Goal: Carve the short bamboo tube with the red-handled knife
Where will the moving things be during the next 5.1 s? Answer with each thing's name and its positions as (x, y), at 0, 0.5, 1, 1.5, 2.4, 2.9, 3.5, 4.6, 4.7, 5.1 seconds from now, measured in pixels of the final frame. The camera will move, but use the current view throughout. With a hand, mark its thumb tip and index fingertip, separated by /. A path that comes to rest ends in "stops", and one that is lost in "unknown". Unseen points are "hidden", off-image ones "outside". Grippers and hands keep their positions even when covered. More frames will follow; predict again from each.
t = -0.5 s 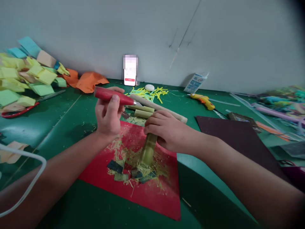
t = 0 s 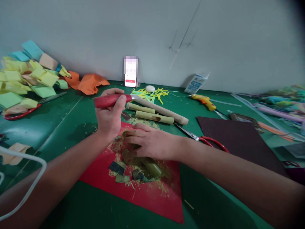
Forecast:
red-handled carving knife: (113, 101) (131, 111) (132, 118) (134, 126) (138, 131) (145, 126) (149, 123) (144, 120) stops
short green bamboo tube: (144, 162) (146, 143) (146, 140) (148, 143) (149, 143) (150, 143) (152, 141) (148, 141) stops
left hand: (125, 94)/(127, 95) (141, 109)/(142, 107) (146, 116)/(148, 114) (149, 126)/(148, 131) (153, 132)/(151, 138) (156, 130)/(150, 135) (153, 130)/(150, 133) (156, 128)/(149, 132) (155, 128)/(148, 132) (153, 128)/(148, 132)
right hand: (138, 151)/(135, 154) (156, 154)/(163, 152) (153, 146)/(156, 141) (152, 148)/(155, 143) (151, 148)/(152, 142) (146, 145)/(150, 141) (146, 145)/(149, 140) (148, 146)/(154, 141) stops

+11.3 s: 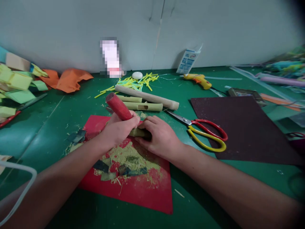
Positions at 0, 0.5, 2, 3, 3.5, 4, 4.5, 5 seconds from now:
red-handled carving knife: (122, 110) (122, 110) (117, 114) (123, 123) (123, 113) (119, 112) stops
short green bamboo tube: (134, 132) (134, 132) (135, 133) (141, 132) (136, 133) stops
left hand: (138, 120)/(133, 124) (138, 119)/(132, 125) (136, 122)/(131, 130) (138, 122)/(135, 129) (136, 120)/(132, 123) (133, 121)/(130, 125) stops

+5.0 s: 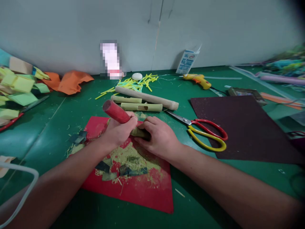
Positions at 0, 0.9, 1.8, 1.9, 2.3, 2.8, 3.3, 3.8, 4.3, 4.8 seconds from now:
red-handled carving knife: (120, 114) (119, 117) (122, 119) (123, 119) (122, 117) (117, 109) (121, 112) (122, 113) (121, 109) (125, 112)
left hand: (133, 122)/(130, 126) (134, 121)/(132, 126) (136, 119)/(135, 125) (137, 119)/(135, 125) (136, 118)/(133, 125) (133, 120)/(127, 125) (135, 118)/(130, 124) (137, 118)/(132, 124) (135, 121)/(128, 125) (140, 117)/(134, 123)

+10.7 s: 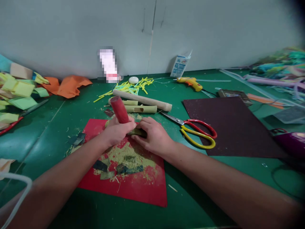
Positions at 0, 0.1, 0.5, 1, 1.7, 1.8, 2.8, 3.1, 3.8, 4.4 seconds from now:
red-handled carving knife: hidden (119, 113) (123, 113) (120, 114) (124, 114) (125, 114) (124, 112) (121, 112) (125, 115) (123, 112)

